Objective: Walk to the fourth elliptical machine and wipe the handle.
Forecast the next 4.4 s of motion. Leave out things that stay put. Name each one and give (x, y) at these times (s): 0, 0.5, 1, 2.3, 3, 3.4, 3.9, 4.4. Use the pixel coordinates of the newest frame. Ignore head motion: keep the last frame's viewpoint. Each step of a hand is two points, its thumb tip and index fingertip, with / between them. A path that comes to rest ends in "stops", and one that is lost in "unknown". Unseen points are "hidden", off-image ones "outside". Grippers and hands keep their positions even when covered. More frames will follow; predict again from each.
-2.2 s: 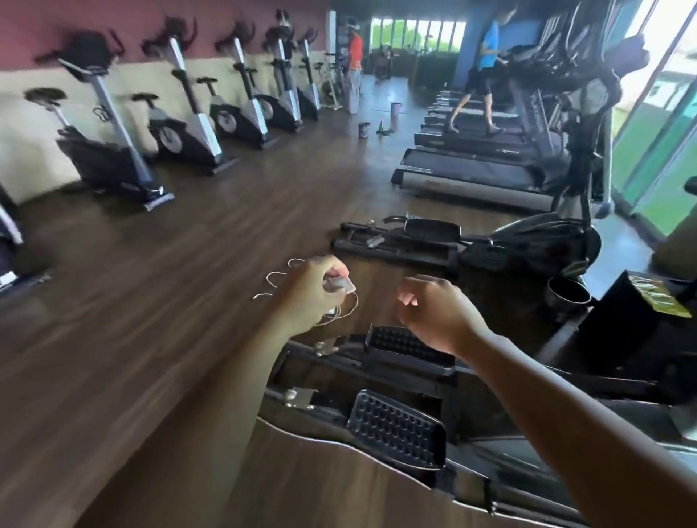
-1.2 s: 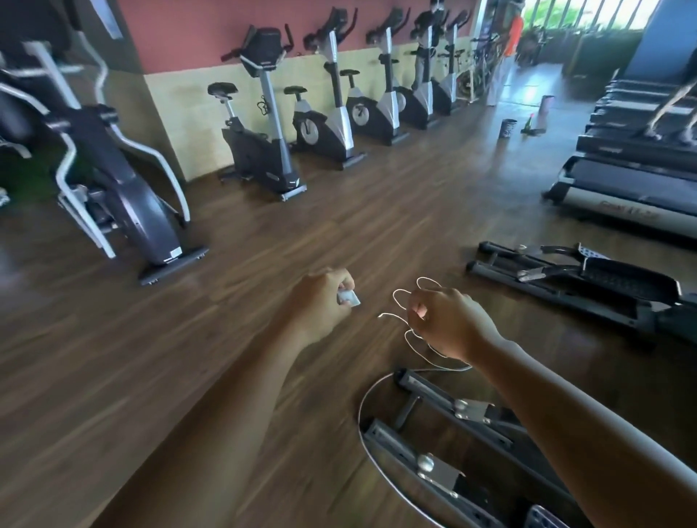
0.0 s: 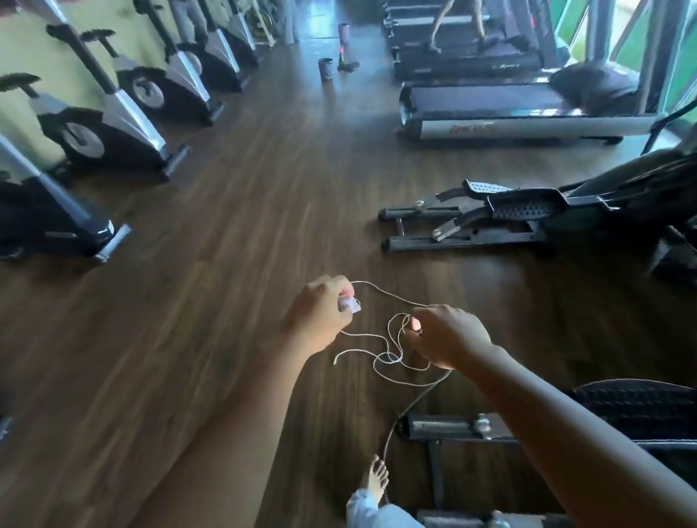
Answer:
small white wipe: (348, 304) (423, 202) (505, 147) outside outside outside outside outside
left hand: (342, 304)/(349, 296) (424, 202)/(428, 197) (508, 145)/(511, 144) outside outside outside outside outside
right hand: (405, 329)/(414, 327) (462, 216)/(468, 220) (537, 164)/(542, 174) outside outside outside outside outside

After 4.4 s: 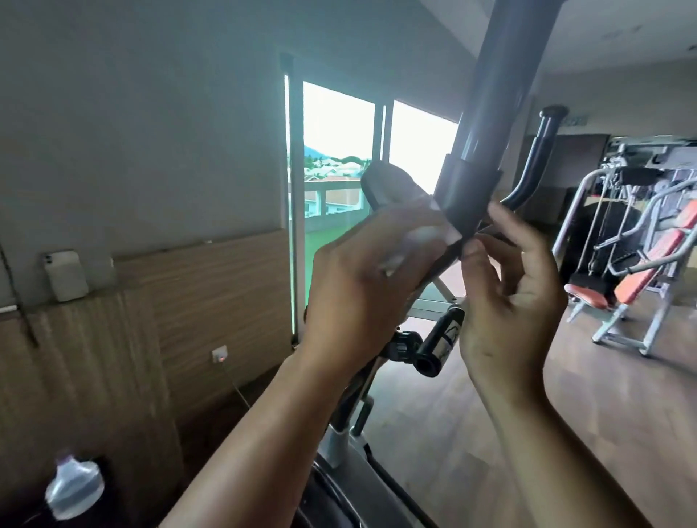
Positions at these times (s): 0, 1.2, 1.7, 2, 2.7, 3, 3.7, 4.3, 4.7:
small white wipe: (425, 236) (321, 313) (302, 327) (300, 321) (309, 301) (306, 296) (378, 264) (400, 241) (368, 259)
left hand: (430, 243)/(439, 218) (322, 324)/(320, 300) (306, 340)/(302, 318) (303, 335)/(303, 316) (311, 306)/(318, 292) (306, 308)/(322, 285) (379, 279)/(389, 250) (407, 252)/(412, 231) (377, 269)/(387, 245)
right hand: (471, 247)/(496, 211) (387, 312)/(447, 275) (368, 312)/(441, 274) (367, 308)/(441, 273) (393, 298)/(450, 273) (420, 279)/(476, 244) (445, 260)/(480, 219) stops

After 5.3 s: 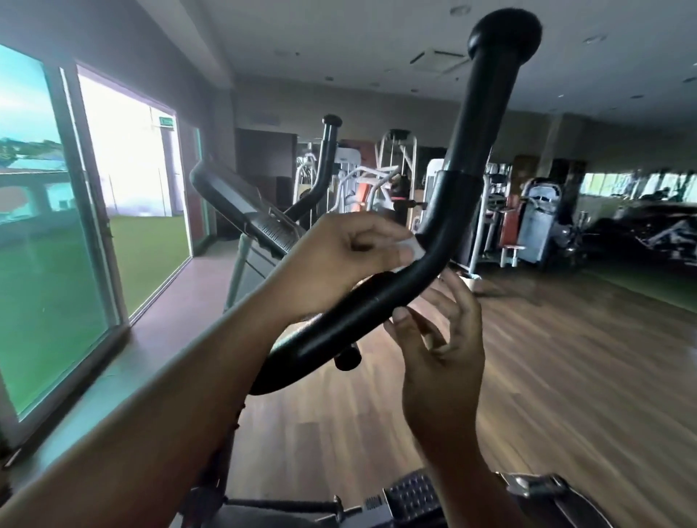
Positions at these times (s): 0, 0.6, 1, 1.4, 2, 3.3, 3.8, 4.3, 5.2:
small white wipe: (408, 249) (314, 314) (231, 368) (203, 372) (435, 406) (484, 226) (454, 230) (456, 247) (381, 323)
left hand: (400, 264)/(401, 249) (303, 329)/(319, 309) (237, 381)/(249, 355) (221, 390)/(214, 362) (448, 415)/(444, 386) (434, 263)/(478, 195) (427, 265)/(450, 198) (425, 269)/(438, 212) (355, 315)/(365, 284)
right hand: (392, 314)/(436, 272) (355, 338)/(415, 295) (352, 339)/(414, 296) (354, 352)/(410, 311) (457, 404)/(445, 383) (476, 234)/(499, 214) (453, 243)/(454, 223) (454, 256)/(462, 231) (365, 339)/(389, 321)

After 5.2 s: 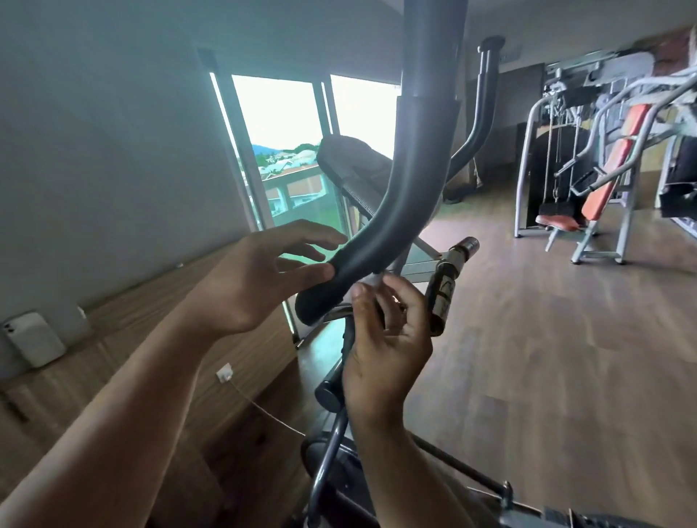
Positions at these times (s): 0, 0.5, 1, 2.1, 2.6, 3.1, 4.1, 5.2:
small white wipe: (370, 283) (317, 324) (332, 326) (331, 298) (332, 294) (350, 276) (384, 242) (428, 197)
left hand: (328, 269)/(343, 241) (311, 284)/(329, 255) (305, 293)/(316, 257) (369, 270)/(395, 215) (379, 270)/(373, 227) (396, 259)/(376, 225) (412, 252)/(366, 229) (386, 263)/(373, 225)
right hand: (353, 295)/(375, 281) (314, 325)/(321, 318) (332, 334)/(337, 322) (327, 312)/(321, 295) (334, 296)/(320, 297) (355, 285)/(333, 268) (393, 257)/(372, 232) (429, 225)/(419, 189)

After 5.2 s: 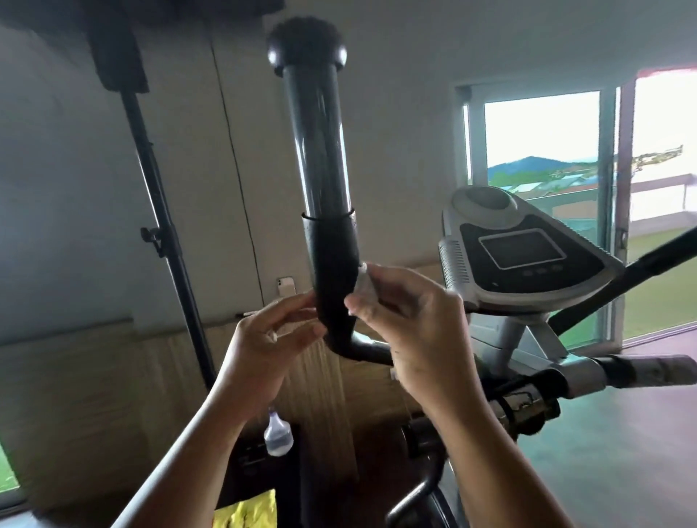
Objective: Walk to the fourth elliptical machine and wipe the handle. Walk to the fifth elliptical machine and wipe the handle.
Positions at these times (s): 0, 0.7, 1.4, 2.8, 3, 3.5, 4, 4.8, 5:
small white wipe: (364, 285) (351, 347) (360, 375) outside outside hidden hidden hidden hidden
left hand: (324, 328)/(325, 294) (321, 330)/(322, 290) (306, 338)/(309, 312) outside unknown
right hand: (349, 310)/(356, 277) (340, 356)/(345, 341) (349, 386)/(355, 372) outside unknown

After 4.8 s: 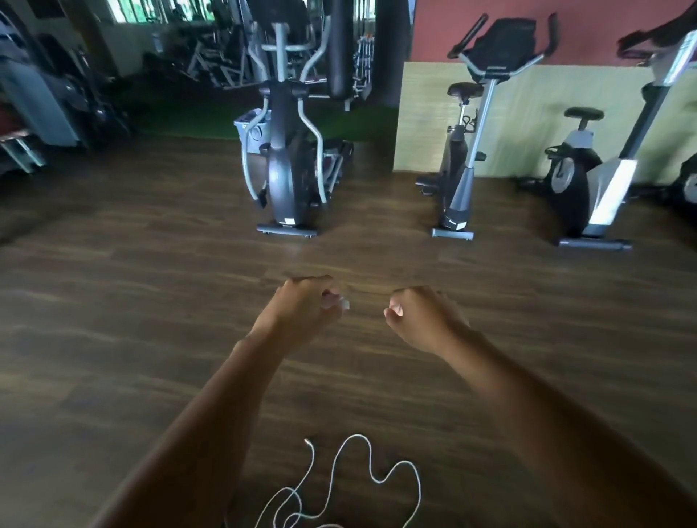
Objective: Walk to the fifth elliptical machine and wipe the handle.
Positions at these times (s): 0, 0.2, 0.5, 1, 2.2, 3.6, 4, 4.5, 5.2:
small white wipe: (339, 303) (365, 253) (368, 193) (365, 115) (356, 41) outside outside outside outside
left hand: (349, 296)/(343, 296) (372, 249)/(368, 248) (375, 192)/(371, 192) (372, 110)/(370, 112) (361, 38)/(359, 38) outside outside stops
right hand: (390, 301)/(393, 308) (403, 251)/(407, 258) (402, 195)/(405, 202) (394, 116)/(394, 123) (372, 46)/(372, 51) outside outside stops

